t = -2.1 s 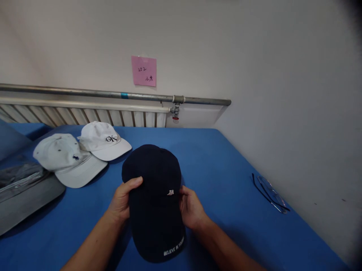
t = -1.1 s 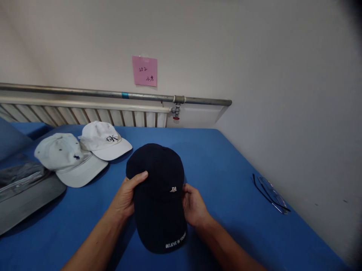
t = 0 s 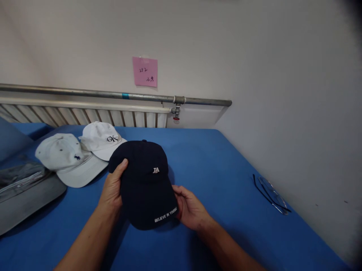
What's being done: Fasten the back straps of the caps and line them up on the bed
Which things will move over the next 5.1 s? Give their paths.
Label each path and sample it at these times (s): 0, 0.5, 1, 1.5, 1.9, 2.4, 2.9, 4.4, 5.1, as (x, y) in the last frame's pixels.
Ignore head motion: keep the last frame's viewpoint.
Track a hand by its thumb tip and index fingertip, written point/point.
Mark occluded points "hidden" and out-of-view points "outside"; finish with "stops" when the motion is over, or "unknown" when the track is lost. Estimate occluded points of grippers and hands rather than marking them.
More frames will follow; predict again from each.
navy baseball cap with white lettering: (144, 181) (148, 180) (149, 181) (155, 186) (159, 190) stops
left hand: (129, 162)/(130, 155) (139, 171)/(140, 162) (143, 175)/(144, 163) (156, 180)/(155, 174) (161, 183)/(161, 172) (162, 186)/(161, 171) (164, 188)/(164, 178) (163, 188)/(163, 181) (164, 187)/(163, 181)
right hand: (171, 186)/(170, 189) (173, 187)/(174, 183) (175, 183)/(174, 178) (178, 186)/(175, 183) (177, 187)/(175, 182) (175, 189)/(175, 182) (175, 191)/(174, 183) (176, 190)/(175, 192) (175, 191)/(174, 190)

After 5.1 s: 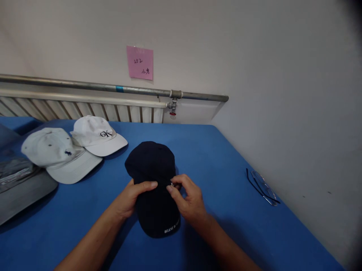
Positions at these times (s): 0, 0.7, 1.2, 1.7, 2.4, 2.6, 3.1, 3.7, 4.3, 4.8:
left hand: (159, 182)/(159, 177) (159, 182)/(159, 176) (160, 184)/(159, 178) (159, 182)/(159, 177) (159, 183)/(158, 176) (159, 183)/(158, 176) (159, 186)/(159, 176) (159, 190)/(161, 178) stops

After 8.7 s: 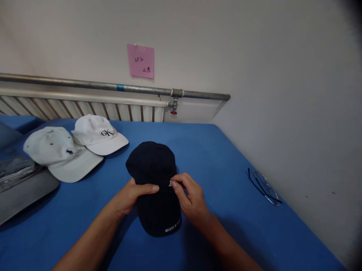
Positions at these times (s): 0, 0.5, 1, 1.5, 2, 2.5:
navy baseball cap with white lettering: (155, 185) (154, 186) (154, 187) (154, 188) (152, 191) (143, 181)
left hand: (160, 187)/(161, 176) (158, 185)/(159, 176) (158, 184)/(161, 173) (156, 185)/(159, 171) (147, 188)/(154, 180) (128, 171)/(132, 166)
right hand: (175, 181)/(171, 184) (175, 182)/(172, 185) (175, 183)/(172, 184) (174, 184)/(171, 185) (177, 182)/(172, 172) (173, 178)/(170, 178)

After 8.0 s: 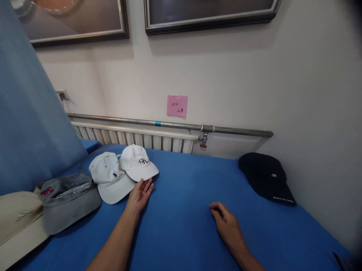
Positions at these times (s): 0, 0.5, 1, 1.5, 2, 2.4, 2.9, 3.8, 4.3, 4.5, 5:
white cap with black GK logo: (138, 163) (171, 164) (214, 222) (200, 218) (193, 228) (194, 231) (192, 232) (197, 243) stops
left hand: (144, 179)/(144, 178) (164, 193)/(162, 189) (166, 195)/(165, 190) (171, 198)/(171, 186) (177, 217)/(180, 208) (176, 229)/(185, 229) (170, 223)/(177, 223) (178, 241)/(175, 242) (185, 243)/(184, 247) (186, 240)/(183, 244) (186, 234)/(181, 239)
right hand: (212, 208)/(209, 208) (215, 207)/(213, 207) (228, 208)/(228, 209) (218, 216)/(221, 219) (208, 233)/(212, 236) (209, 235)/(208, 233) outside/(209, 263) (212, 249)/(206, 249) (215, 252)/(208, 253) (218, 249)/(211, 250) (217, 252)/(217, 263)

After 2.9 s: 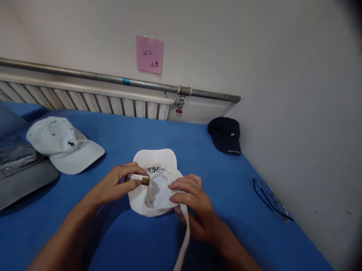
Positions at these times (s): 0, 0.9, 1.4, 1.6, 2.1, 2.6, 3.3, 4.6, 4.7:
white cap with black GK logo: (155, 183) (160, 191) stops
left hand: (139, 180)/(148, 179) (145, 193)/(144, 194) (152, 192)/(152, 195) (153, 190)/(152, 193) (154, 186)/(150, 191) (155, 186)/(149, 190) (155, 185)/(149, 190) (160, 200)/(158, 202) (161, 200)/(157, 202)
right hand: (179, 207)/(172, 202) (177, 192)/(172, 193) (179, 193)/(173, 195) (182, 191)/(176, 193) (181, 193)/(181, 200) (177, 191)/(178, 198) (181, 190)/(183, 199) (172, 199)/(163, 191) (168, 202)/(160, 197)

